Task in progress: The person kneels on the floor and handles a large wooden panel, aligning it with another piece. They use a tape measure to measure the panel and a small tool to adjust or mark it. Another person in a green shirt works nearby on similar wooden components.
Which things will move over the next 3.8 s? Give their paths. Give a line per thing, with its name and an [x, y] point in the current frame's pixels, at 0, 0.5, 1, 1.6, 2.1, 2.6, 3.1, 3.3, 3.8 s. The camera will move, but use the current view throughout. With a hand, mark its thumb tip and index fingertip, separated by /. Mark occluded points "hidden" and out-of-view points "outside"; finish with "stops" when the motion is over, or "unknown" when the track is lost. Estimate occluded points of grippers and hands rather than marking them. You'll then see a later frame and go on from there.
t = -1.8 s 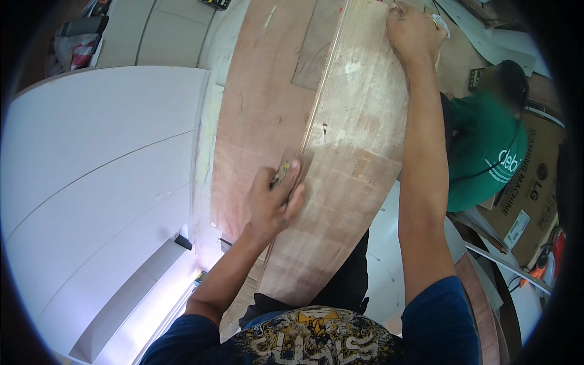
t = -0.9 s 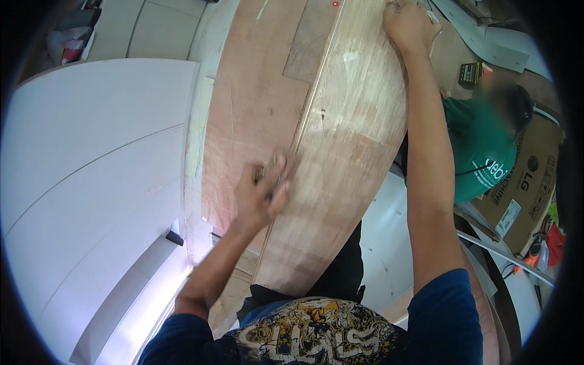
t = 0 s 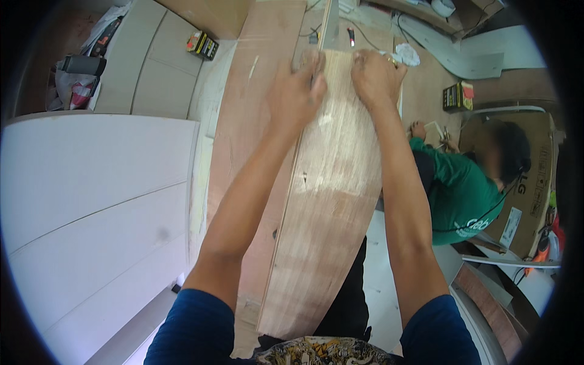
small wooden hand plane: [308, 68] [288, 120] [305, 109] [296, 7] [182, 234] [245, 287] [248, 278] [235, 266] [226, 271]
left hand: [321, 74]/[315, 55] [298, 119]/[293, 93] [313, 123]/[314, 95] outside [184, 227]/[185, 233] [245, 285]/[247, 285] [244, 273]/[247, 268] [227, 261]/[234, 256] [225, 270]/[214, 256]
right hand: [359, 59]/[358, 58] [361, 62]/[358, 62] [357, 63]/[355, 62] [359, 60]/[357, 61] [346, 59]/[350, 48] [319, 98]/[323, 64] [302, 179]/[307, 140] [283, 238]/[284, 206] [271, 285]/[276, 261]

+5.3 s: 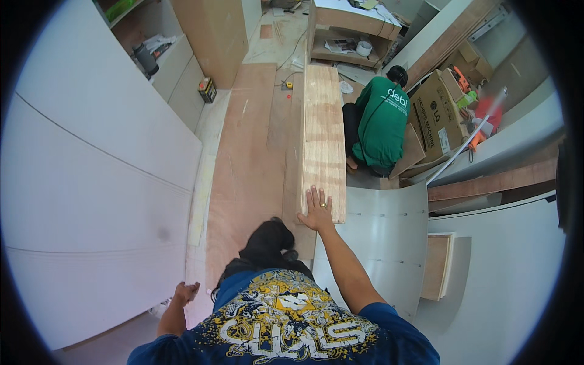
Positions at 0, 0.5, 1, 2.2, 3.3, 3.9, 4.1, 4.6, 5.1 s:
small wooden hand plane: [192, 291] [195, 240] [170, 215] [174, 115] [229, 54] [240, 33] [243, 32] [284, 23] [273, 31]
left hand: [198, 286]/[188, 283] [197, 236]/[189, 233] [171, 208]/[167, 209] [175, 110]/[175, 116] [232, 50]/[232, 54] [245, 30]/[242, 34] [248, 30]/[245, 34] [276, 21]/[297, 28] [264, 28]/[279, 41]
right hand: [298, 215]/[311, 191] [300, 195]/[314, 179] [308, 134]/[315, 118] [305, 70]/[313, 61] [292, 78]/[303, 77] [293, 58]/[307, 58] [290, 56]/[306, 54] [279, 22]/[283, 27] [255, 52]/[256, 55]

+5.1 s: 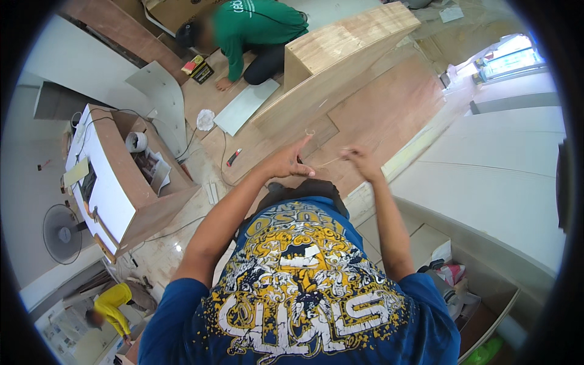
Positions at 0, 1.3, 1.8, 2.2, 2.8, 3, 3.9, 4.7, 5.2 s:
small wooden hand plane: [297, 161] [269, 204] [256, 221] [257, 212] [262, 209] [257, 195] [255, 129] [254, 106] [252, 103]
left hand: [313, 173]/[308, 136] [264, 196]/[269, 201] [250, 216]/[256, 218] [251, 208]/[257, 210] [264, 209]/[260, 208] [261, 194]/[258, 193] [258, 138]/[250, 120] [253, 110]/[247, 96] [252, 106]/[250, 95]
right hand: [349, 154]/[346, 155] [319, 100]/[317, 80] [334, 92]/[324, 75] [350, 81]/[344, 61] [338, 87]/[334, 64] [290, 124]/[288, 99] [332, 60]/[340, 48] [335, 47]/[336, 45] [341, 44]/[338, 42]

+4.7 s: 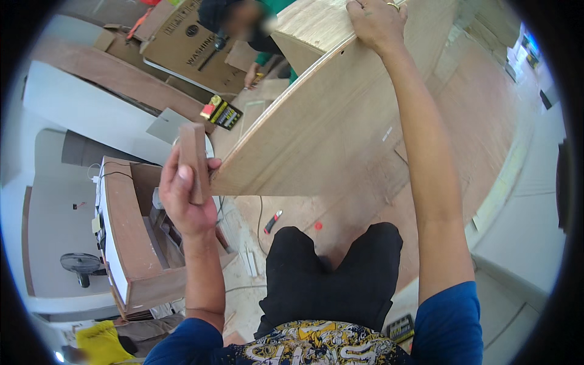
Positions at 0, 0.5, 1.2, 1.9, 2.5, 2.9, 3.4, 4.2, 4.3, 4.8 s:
small wooden hand plane: [193, 162] [186, 157] [209, 163] [341, 21] [207, 173] [235, 133] [327, 29] [196, 181] [199, 178] [289, 70]
left hand: [181, 172]/[184, 142] [171, 165]/[179, 140] [220, 178]/[206, 143] [344, 22]/[325, 4] [216, 187]/[202, 152] [247, 149]/[231, 113] [343, 28]/[324, 7] [207, 194]/[192, 165] [208, 193]/[194, 165] [293, 82]/[284, 53]
right hand: [350, 2]/[352, 2] outside outside outside [375, 2]/outside [376, 3]/outside [381, 2]/outside [381, 0]/outside stops

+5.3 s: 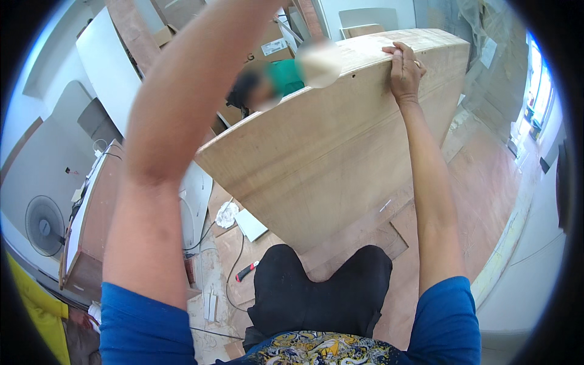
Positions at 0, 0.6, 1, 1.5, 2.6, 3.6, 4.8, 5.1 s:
small wooden hand plane: [235, 114] [160, 163] [164, 161] [180, 160] hidden [214, 129] [197, 121] [193, 118]
left hand: outside [159, 164]/[160, 148] [166, 167]/[164, 149] [181, 173]/[179, 148] outside [218, 142]/[216, 116] outside [191, 126]/[190, 106]
right hand: [396, 52]/[393, 42] [355, 70]/[352, 58] [246, 150]/[234, 124] [365, 53]/[367, 45] [378, 61]/[369, 55] [366, 53]/[361, 50] [389, 60]/[386, 51] [347, 75]/[349, 61]

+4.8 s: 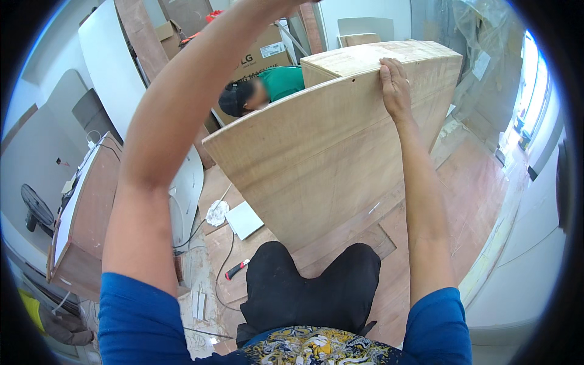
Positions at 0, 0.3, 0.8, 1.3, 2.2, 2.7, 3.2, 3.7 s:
small wooden hand plane: [210, 109] [206, 106] [199, 118] [258, 102] [202, 123] [182, 132] [193, 154] [217, 214]
left hand: outside [207, 111]/[202, 95] [198, 124]/[194, 111] [262, 111]/[257, 94] outside [180, 119]/[184, 123] [192, 143]/[198, 142] [214, 206]/[217, 205]
right hand: [385, 67]/[383, 59] [347, 79]/[349, 66] [289, 119]/[280, 102] [386, 70]/[388, 60] [392, 70]/[395, 58] [270, 112]/[273, 97] [203, 158]/[193, 139] [360, 84]/[354, 70]

